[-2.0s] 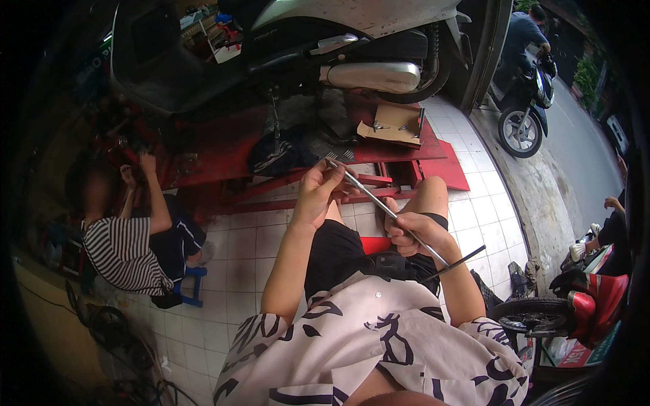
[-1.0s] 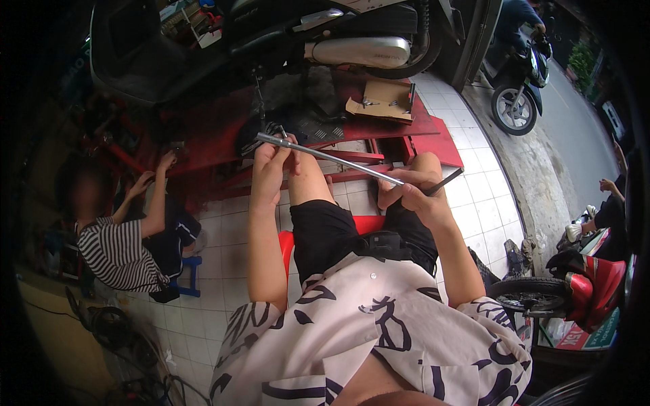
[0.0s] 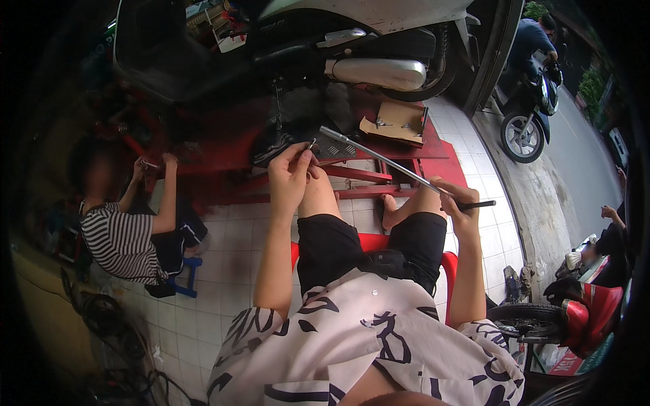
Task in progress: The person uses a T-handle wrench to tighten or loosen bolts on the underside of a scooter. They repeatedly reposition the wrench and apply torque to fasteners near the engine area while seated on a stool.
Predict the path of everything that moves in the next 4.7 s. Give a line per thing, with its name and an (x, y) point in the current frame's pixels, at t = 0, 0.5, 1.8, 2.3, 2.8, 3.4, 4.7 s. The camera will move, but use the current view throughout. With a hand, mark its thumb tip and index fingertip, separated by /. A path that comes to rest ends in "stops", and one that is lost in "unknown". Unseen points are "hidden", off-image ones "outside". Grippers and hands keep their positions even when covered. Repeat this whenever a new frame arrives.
T-handle socket wrench: (391, 163) (368, 177) (368, 186) (371, 191) (364, 205) (367, 209) (368, 143)
small metal bolt: (312, 144) (283, 140) (278, 141) (282, 144) (317, 162) (335, 166) (348, 103)
left hand: (309, 150)/(315, 147) (288, 148)/(294, 144) (283, 146)/(290, 141) (288, 149)/(294, 143) (317, 163)/(322, 164) (338, 173)/(341, 171) (350, 109)/(353, 110)
right hand: (442, 197)/(434, 184) (425, 201)/(418, 189) (420, 228)/(405, 199) (425, 243)/(404, 202) (393, 262)/(382, 213) (394, 257)/(383, 222) (381, 189)/(376, 174)

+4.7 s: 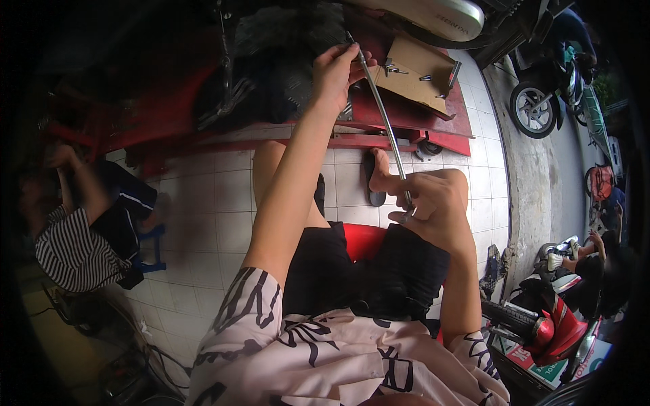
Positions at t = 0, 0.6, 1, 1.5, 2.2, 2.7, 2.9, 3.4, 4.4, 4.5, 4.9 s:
T-handle socket wrench: (384, 120) (354, 66) (345, 63) (338, 55) (315, 39) (338, 37) (327, 48) (329, 51) (316, 49) (312, 43) (309, 37)
left hand: (354, 47)/(359, 49) outside outside (318, 18)/(336, 17) (315, 26)/(327, 28) (336, 36)/(346, 34) (325, 43)/(338, 32) (318, 39)/(329, 31) (273, 26)/(287, 33) (312, 64)/(317, 63) (322, 107)/(290, 76)
right hand: (397, 214)/(395, 191) (370, 147)/(361, 127) (362, 147)/(353, 127) (342, 136)/(341, 115) (403, 110)/(395, 94) (346, 90)/(353, 78) (361, 80)/(366, 78) (366, 115)/(367, 118) (310, 73)/(312, 88) (301, 66)/(303, 82) (298, 46)/(290, 58)

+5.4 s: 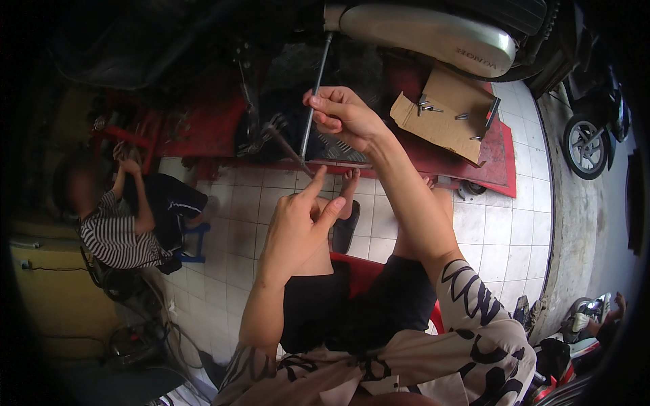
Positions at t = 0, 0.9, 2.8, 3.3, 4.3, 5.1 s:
T-handle socket wrench: (315, 96) (317, 97) (327, 91) (324, 93) (326, 114) (349, 190)
left hand: (333, 195)/(310, 155) (331, 194)/(308, 149) (339, 182)/(310, 154) (334, 157)/(318, 142) (326, 204)/(338, 183) (348, 255)/(355, 245)
right hand: (313, 97)/(306, 103) (321, 82)/(311, 87) (328, 85)/(322, 93) (330, 83)/(322, 90) (332, 113)/(328, 120) (359, 184)/(352, 192)

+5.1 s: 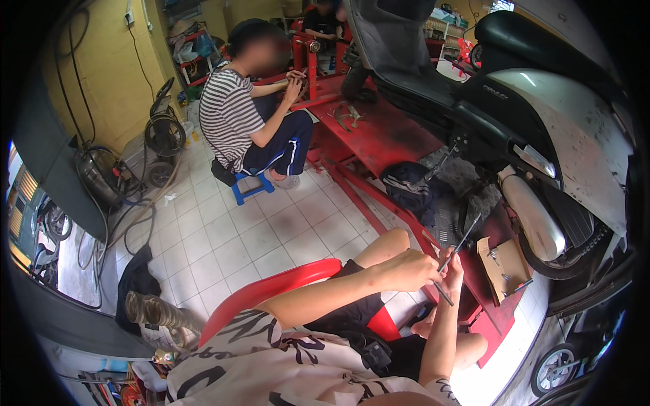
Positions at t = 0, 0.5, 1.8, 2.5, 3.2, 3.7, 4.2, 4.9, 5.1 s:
T-handle socket wrench: (455, 251) (457, 255) (501, 289) (473, 260) (426, 257) (408, 267) (408, 275) (404, 287) (407, 288)
small metal bolt: hidden hidden hidden (458, 206) hidden hidden hidden (396, 194) (392, 193)
left hand: (428, 282)/(436, 280) (427, 288)/(432, 286) (484, 253)/(484, 250) (457, 212)/(462, 212) (411, 190)/(415, 192) (387, 192)/(393, 188) (386, 206)/(395, 203) (393, 199)/(401, 203) (390, 204)/(399, 205)
right hand: (457, 254)/(447, 256) (457, 263)/(446, 264) (501, 291)/(498, 282) (477, 278)/(471, 265) (428, 289)/(423, 269) (411, 298)/(407, 274) (413, 303)/(408, 282) (403, 313)/(397, 293) (410, 315)/(402, 294)

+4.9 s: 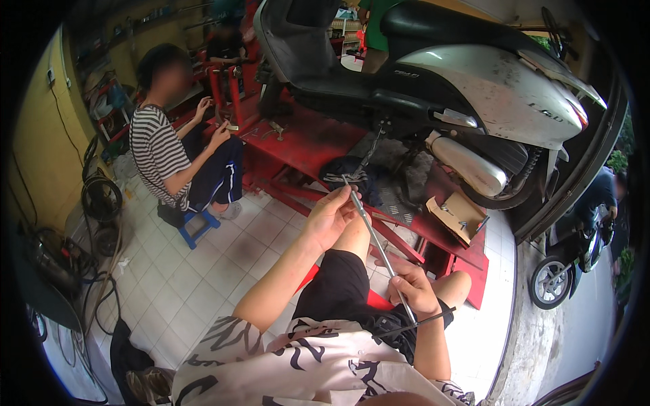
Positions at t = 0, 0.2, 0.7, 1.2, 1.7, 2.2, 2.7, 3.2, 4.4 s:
T-handle socket wrench: (384, 256) (387, 255) (382, 253) (382, 252) (383, 253) (381, 256) (381, 257) (390, 249) (416, 250)
small metal bolt: (346, 182) (343, 183) (336, 182) (337, 182) (335, 182) (333, 181) (333, 187) (353, 170) (433, 215)
left hand: (346, 187)/(353, 188) (345, 192)/(352, 191) (337, 189)/(346, 189) (341, 191)/(346, 190) (338, 190)/(343, 193) (341, 192)/(343, 191) (344, 195)/(348, 199) (365, 180)/(369, 187) (431, 221)/(433, 205)
right hand: (393, 277)/(379, 265) (400, 276)/(384, 264) (402, 276)/(378, 265) (403, 273)/(380, 265) (400, 270)/(378, 263) (402, 272)/(379, 267) (403, 276)/(379, 272) (408, 271)/(387, 264) (408, 242)/(440, 207)

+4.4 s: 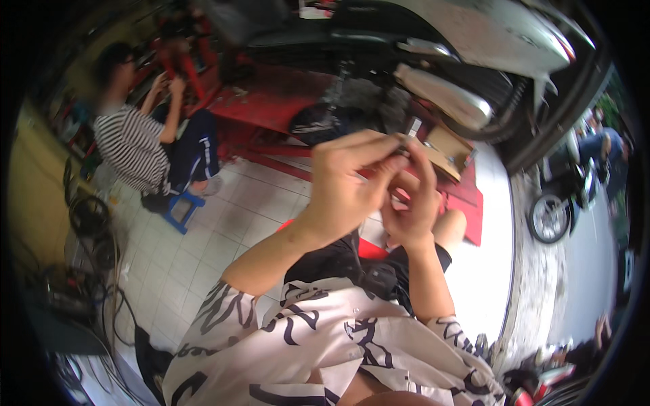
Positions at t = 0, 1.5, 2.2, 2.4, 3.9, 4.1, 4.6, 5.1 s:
T-handle socket wrench: (391, 193) (501, 167) (491, 155) (495, 154) stops
small metal bolt: (402, 150) (488, 111) (488, 108) hidden hidden hidden hidden hidden
left hand: (401, 157)/(401, 139) (467, 174)/(470, 180) (484, 164)/(488, 173) (494, 164)/(500, 168) (499, 161)/(502, 166) (501, 158)/(505, 163) (499, 155)/(503, 161) (498, 153)/(502, 159)
right hand: (382, 185)/(411, 140) (495, 137)/(492, 125) (490, 125)/(490, 119) (494, 129)/(491, 125) (503, 191)/(489, 191) (507, 188)/(501, 175) (481, 201)/(491, 173) (497, 201)/(516, 183)

